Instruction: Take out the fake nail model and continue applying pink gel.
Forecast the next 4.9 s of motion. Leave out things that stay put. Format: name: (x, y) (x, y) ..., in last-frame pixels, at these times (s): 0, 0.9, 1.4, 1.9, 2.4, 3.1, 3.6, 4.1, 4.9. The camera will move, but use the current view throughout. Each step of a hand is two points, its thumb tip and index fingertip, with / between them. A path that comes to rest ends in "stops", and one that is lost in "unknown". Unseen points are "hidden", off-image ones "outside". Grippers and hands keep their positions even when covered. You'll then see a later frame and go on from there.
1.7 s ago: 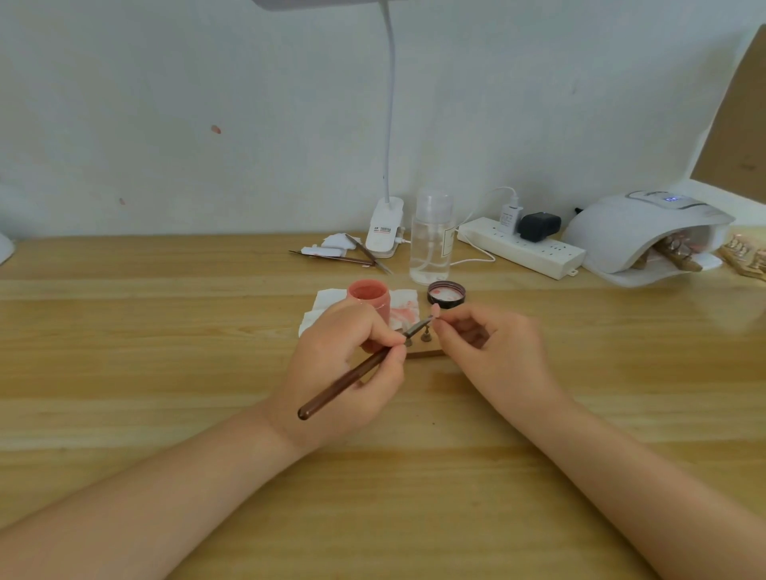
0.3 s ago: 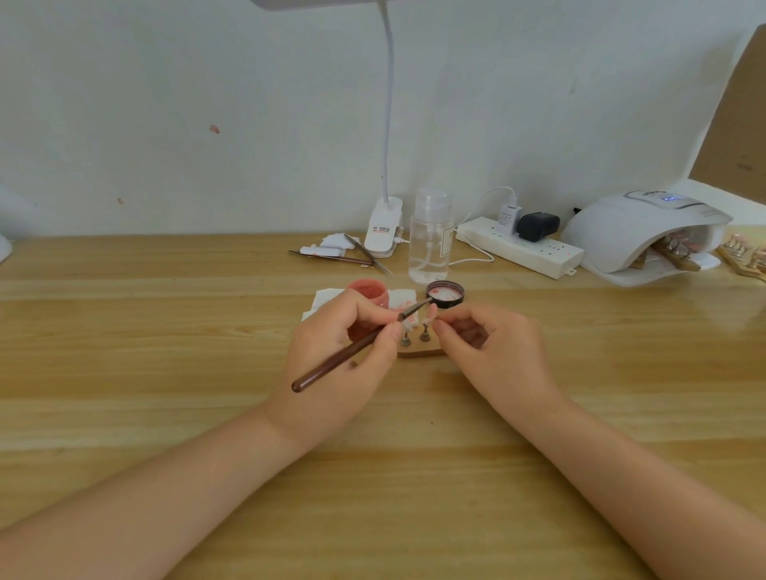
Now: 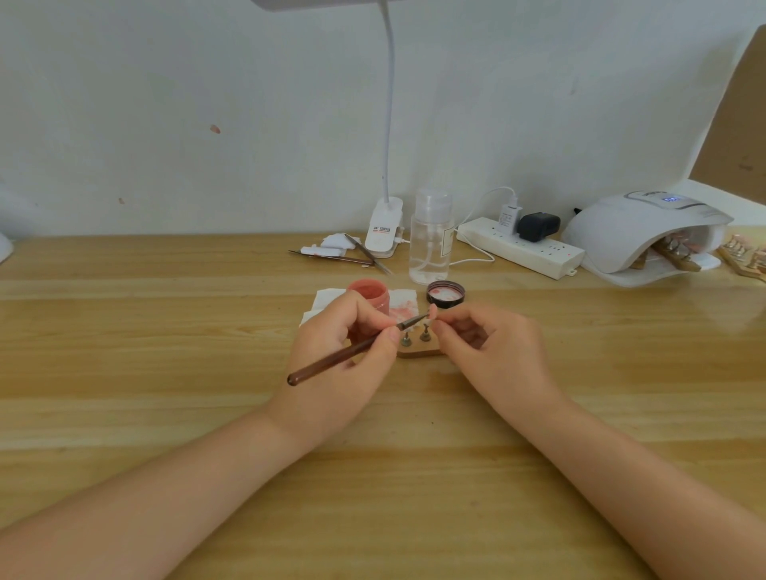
brown-handled nail brush: (359, 348) (349, 342) (348, 354) (358, 363) (366, 356) (355, 357) (358, 357) (361, 348) (342, 333)
left hand: (396, 332)/(393, 336) (392, 322)/(388, 329) (390, 334)/(387, 336) (401, 341)/(397, 344) (404, 343)/(410, 340) (401, 338)/(399, 339) (397, 341)/(397, 342) (400, 334)/(402, 336) (386, 311)/(385, 327)

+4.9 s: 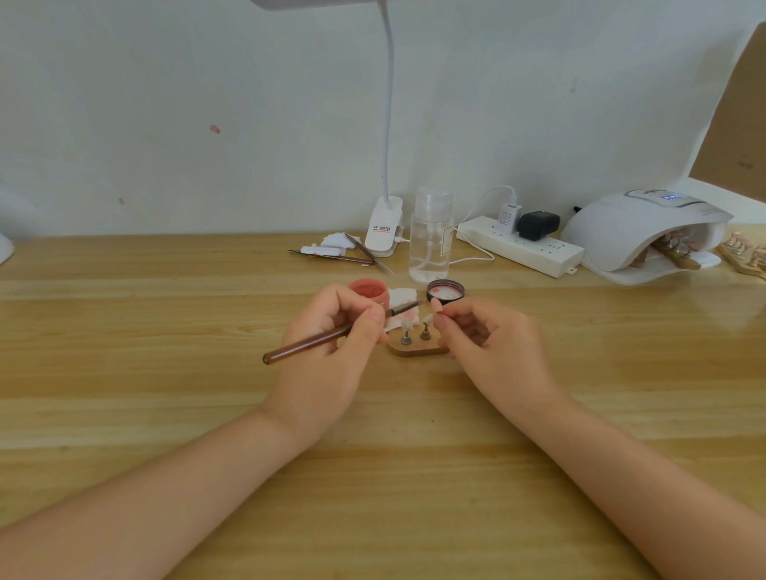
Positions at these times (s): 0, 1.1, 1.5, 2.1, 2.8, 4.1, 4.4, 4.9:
brown-handled nail brush: (342, 331) (357, 354) (363, 348) (370, 344) (358, 349) (355, 350) (367, 346) (365, 346)
left hand: (386, 309)/(385, 325) (403, 335)/(396, 339) (403, 332)/(405, 331) (406, 332)/(413, 323) (399, 327)/(399, 336) (396, 328)/(400, 332) (406, 331)/(414, 322) (404, 331)/(412, 327)

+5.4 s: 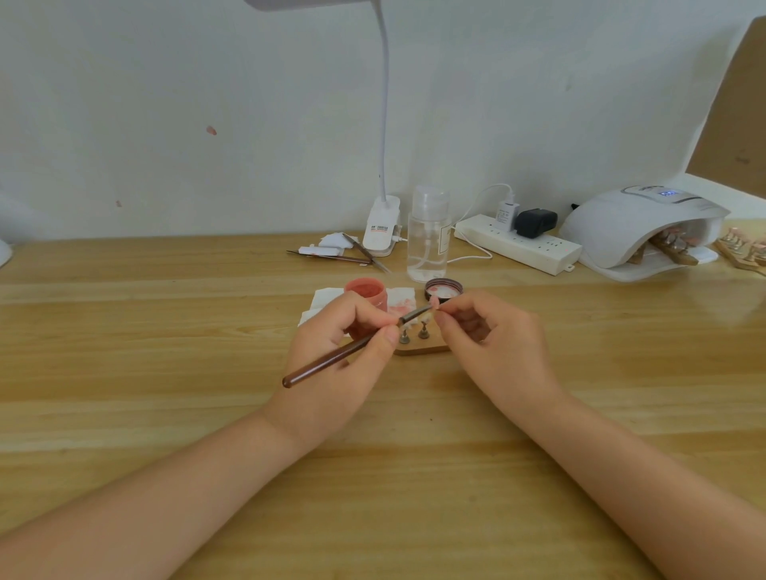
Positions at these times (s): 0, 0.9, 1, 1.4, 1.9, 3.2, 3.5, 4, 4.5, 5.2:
brown-handled nail brush: (357, 346) (335, 335) (333, 330) (334, 330) (335, 329) (337, 333) (337, 333) (338, 332) (339, 333) (366, 344)
fake nail on metal peg: (434, 304) (450, 297) (442, 305) (441, 321) (453, 323) (453, 323) hidden hidden hidden hidden
fake nail on metal peg: (424, 328) (424, 328) (424, 328) (424, 328) (424, 328) (424, 328) (424, 328) (450, 319) (445, 321) (434, 308)
left hand: (401, 329)/(400, 330) (375, 314)/(371, 324) (369, 312)/(369, 320) (370, 310)/(369, 320) (371, 309)/(370, 320) (373, 313)/(380, 320) (375, 313)/(382, 319) (376, 312)/(384, 319) (376, 311)/(381, 320) (403, 326)/(408, 315)
right hand: (437, 317)/(431, 312) (445, 306)/(442, 301) (442, 309)/(435, 319) (444, 316)/(445, 340) (463, 309)/(491, 321) (510, 281)/(520, 285) (442, 317)/(468, 340) (440, 313)/(451, 336) (444, 314)/(449, 338) (433, 320)/(427, 316)

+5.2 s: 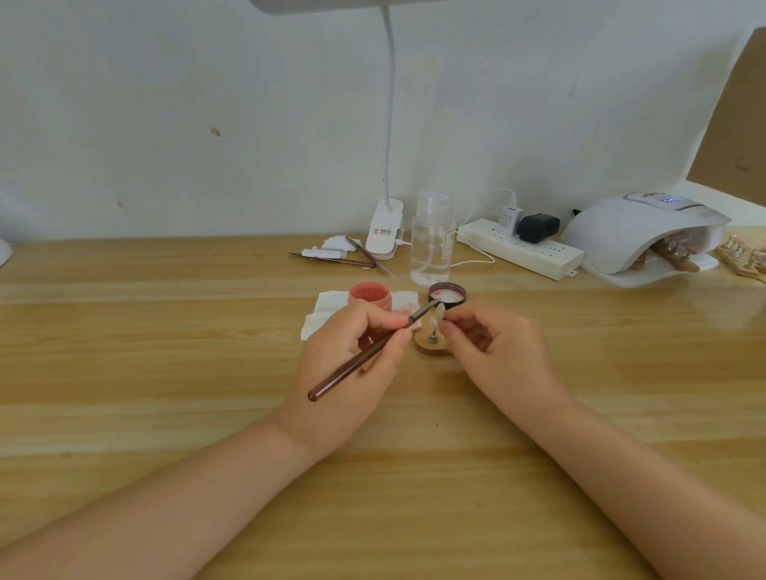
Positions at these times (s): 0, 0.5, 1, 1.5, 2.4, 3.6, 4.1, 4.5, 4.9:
brown-handled nail brush: (373, 349) (367, 358) (369, 353) (367, 350) (372, 349) (367, 365) (372, 361) (365, 349) (356, 356)
left hand: (410, 332)/(417, 321) (405, 340)/(403, 341) (405, 339)/(410, 335) (409, 332)/(413, 334) (410, 329)/(415, 303) (401, 343)/(414, 341) (402, 341)/(415, 337) (400, 323)/(409, 324) (391, 327)/(401, 334)

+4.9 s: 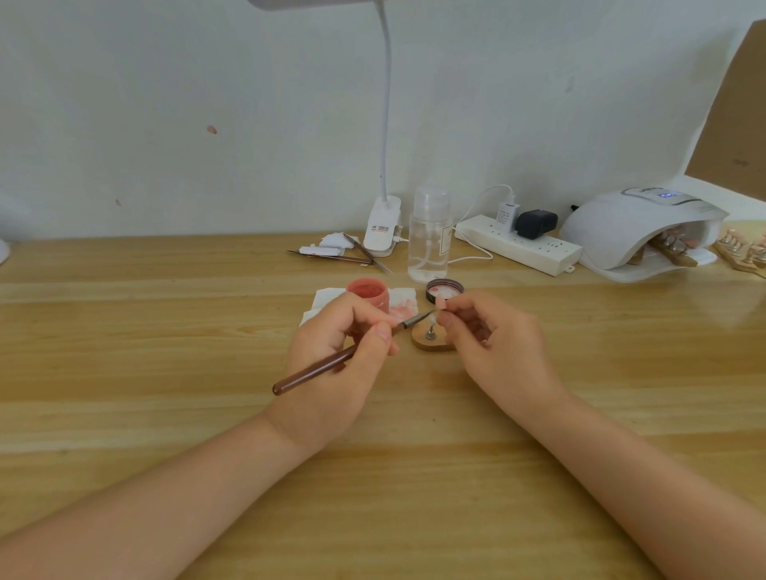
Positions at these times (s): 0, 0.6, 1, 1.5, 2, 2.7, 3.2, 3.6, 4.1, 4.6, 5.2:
brown-handled nail brush: (352, 352) (347, 324) (325, 224) (346, 247) (300, 254) (274, 264) (272, 278) (331, 268) (366, 336) (358, 349) (363, 350)
left hand: (387, 322)/(397, 329) (394, 300)/(392, 321) (341, 229)/(344, 244) (356, 267)/(357, 275) (316, 262)/(318, 265) (291, 268)/(289, 269) (289, 280)/(288, 282) (354, 259)/(364, 265) (399, 318)/(411, 314) (391, 326)/(394, 335) (401, 331)/(398, 341)

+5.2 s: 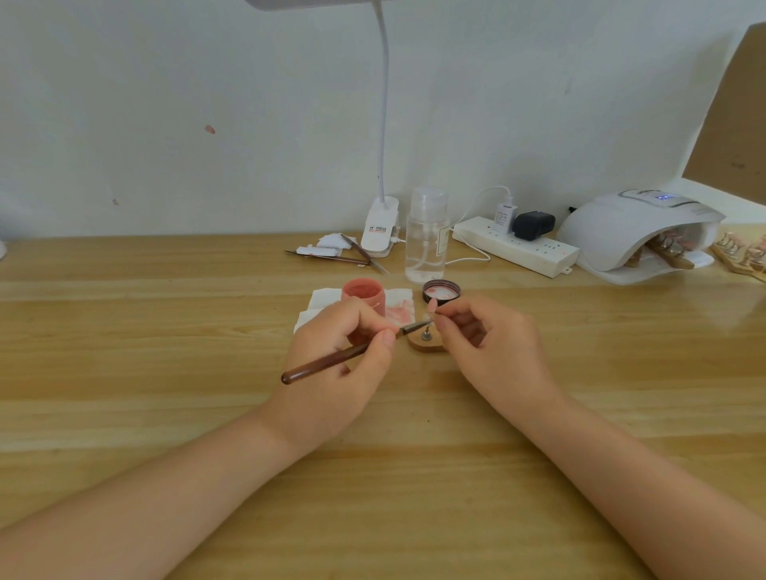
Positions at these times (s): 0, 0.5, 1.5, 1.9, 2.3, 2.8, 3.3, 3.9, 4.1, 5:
brown-handled nail brush: (357, 350) (361, 352) (360, 335) (342, 330) (344, 343) (356, 351) (359, 354) (351, 350) (364, 348) (362, 342)
left hand: (395, 331)/(392, 342) (397, 334)/(406, 332) (392, 319)/(403, 313) (378, 303)/(388, 318) (380, 314)/(387, 329) (394, 328)/(402, 330) (396, 331)/(405, 331) (388, 325)/(397, 327) (399, 329)/(409, 324) (398, 326)/(407, 319)

